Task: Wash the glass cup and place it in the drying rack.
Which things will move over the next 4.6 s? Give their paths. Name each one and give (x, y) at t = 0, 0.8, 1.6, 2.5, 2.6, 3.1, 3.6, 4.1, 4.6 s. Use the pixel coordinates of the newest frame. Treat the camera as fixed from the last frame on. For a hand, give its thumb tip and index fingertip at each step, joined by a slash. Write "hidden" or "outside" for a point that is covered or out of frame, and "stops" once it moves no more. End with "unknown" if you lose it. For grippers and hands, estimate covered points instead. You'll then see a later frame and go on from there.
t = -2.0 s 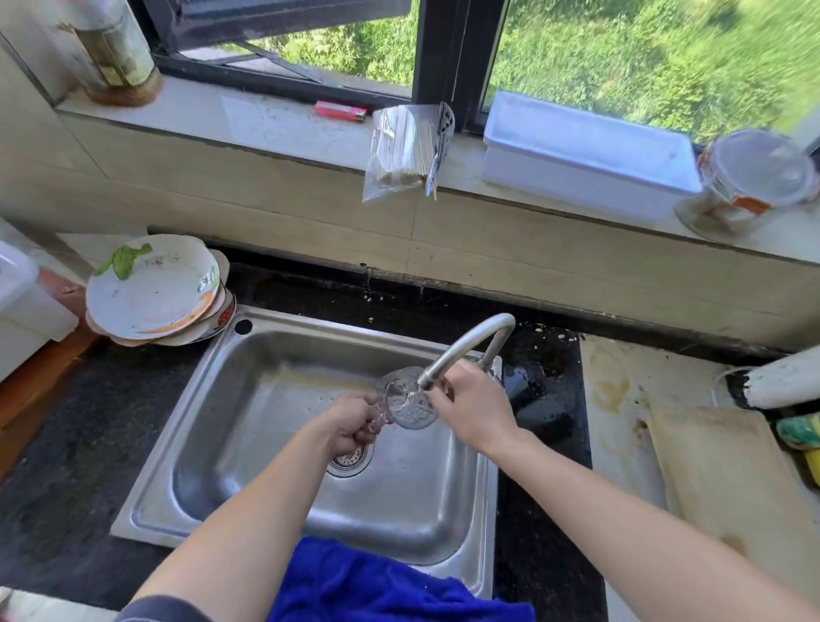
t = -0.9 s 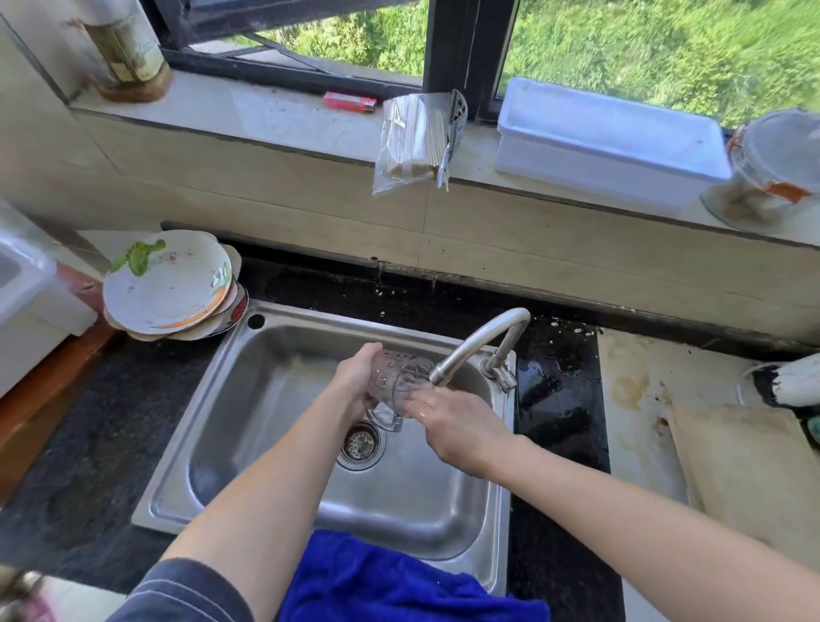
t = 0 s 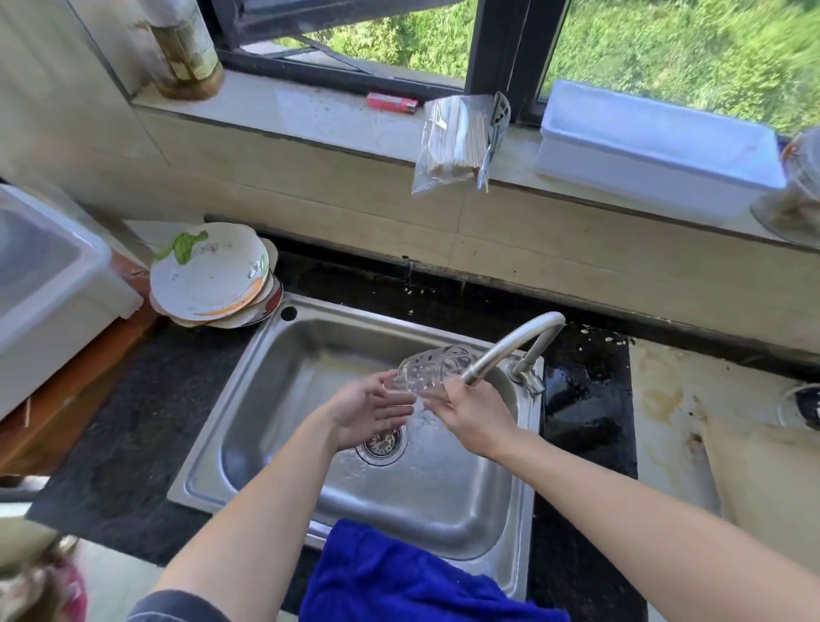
clear glass mug: (432, 372) (416, 389) (407, 384) (415, 383) (418, 381) (396, 397) (441, 395) (469, 412) (475, 428)
left hand: (390, 394)/(404, 379) (394, 364)/(396, 369) (389, 358)/(399, 371) (387, 355)/(416, 381) (391, 358)/(420, 379) (377, 369)/(393, 380) (424, 386)/(440, 402) (439, 416)/(462, 403) (457, 385)/(458, 412)
right hand: (424, 401)/(440, 402) (445, 433)/(421, 411) (436, 428)/(417, 404) (405, 410)/(411, 406) (397, 404)/(396, 402) (443, 424)/(414, 409) (457, 416)/(473, 432) (469, 397)/(493, 414) (474, 375)/(482, 408)

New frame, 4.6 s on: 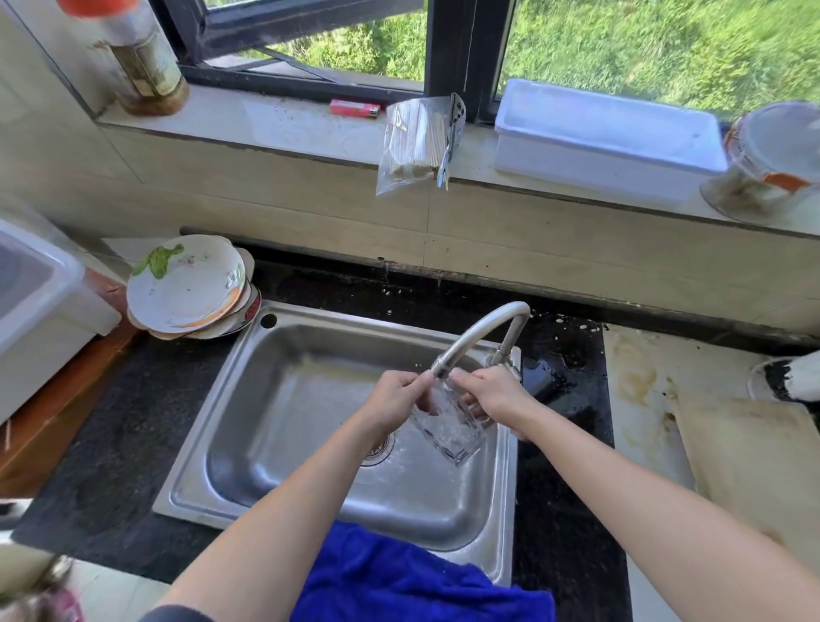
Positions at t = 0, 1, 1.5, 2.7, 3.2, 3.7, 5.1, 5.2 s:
clear glass mug: (450, 419) (455, 411) (455, 409) (441, 399) (431, 388) (434, 378) (429, 398) (434, 396)
left hand: (431, 378)/(433, 405) (426, 388)/(432, 408) (422, 378)/(431, 394) (402, 368)/(407, 390) (393, 364)/(400, 380) (413, 399)/(404, 416) (398, 369)/(399, 390) (400, 368)/(404, 386)
right hand: (447, 368)/(456, 400) (457, 378)/(453, 385) (451, 391)/(469, 373) (438, 356)/(425, 364) (439, 367)/(423, 383) (437, 336)/(418, 362) (436, 359)/(421, 373) (437, 356)/(425, 371)

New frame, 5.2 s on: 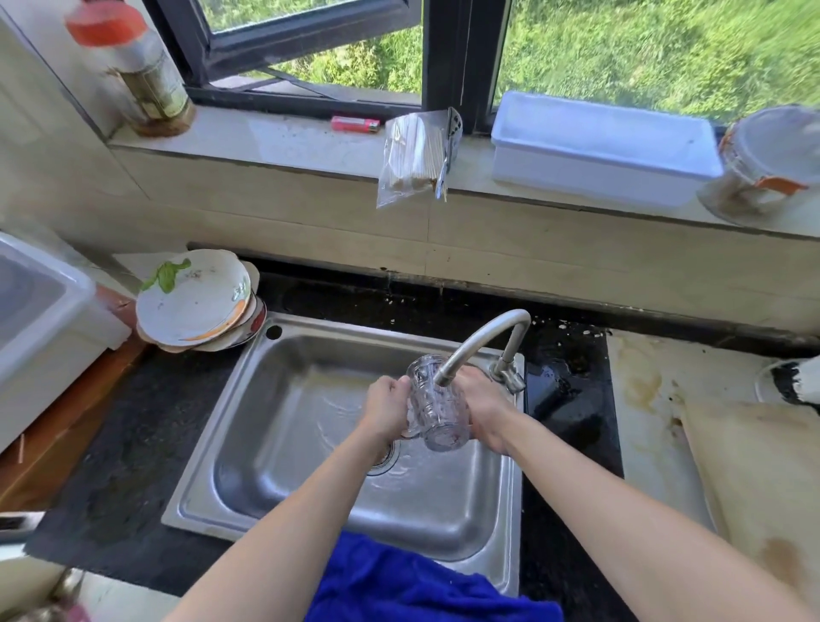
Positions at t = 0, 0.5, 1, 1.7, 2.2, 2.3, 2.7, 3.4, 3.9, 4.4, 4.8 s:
clear glass mug: (437, 404) (466, 402) (438, 416) (429, 389) (453, 429) (453, 442) (439, 452) (530, 480) outside hidden hidden
left hand: (403, 377)/(406, 395) (423, 375)/(432, 394) (410, 374)/(414, 396) (432, 390)/(424, 392) (440, 389)/(437, 405) (445, 390)/(440, 409) (451, 416)/(454, 429) (510, 445)/(501, 459) outside unknown
right hand: (439, 364)/(427, 379) (473, 359)/(468, 359) (448, 359)/(421, 387) (467, 387)/(455, 404) (468, 401)/(472, 420) (475, 397)/(472, 418) (480, 446)/(475, 421) (559, 499)/(562, 535) outside unknown

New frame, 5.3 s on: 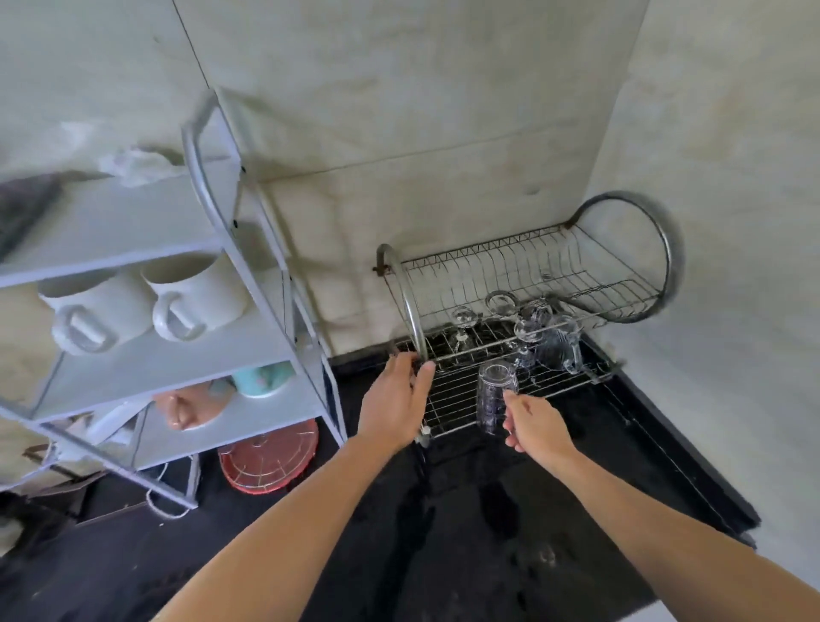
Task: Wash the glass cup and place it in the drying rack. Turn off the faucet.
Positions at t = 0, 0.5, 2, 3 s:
clear glass mug: (496, 396) (477, 366) hidden hidden
left hand: (429, 360)/(420, 364) (425, 364)/(420, 384) unknown
right hand: (507, 391)/(506, 422) (487, 370)/(485, 392) unknown

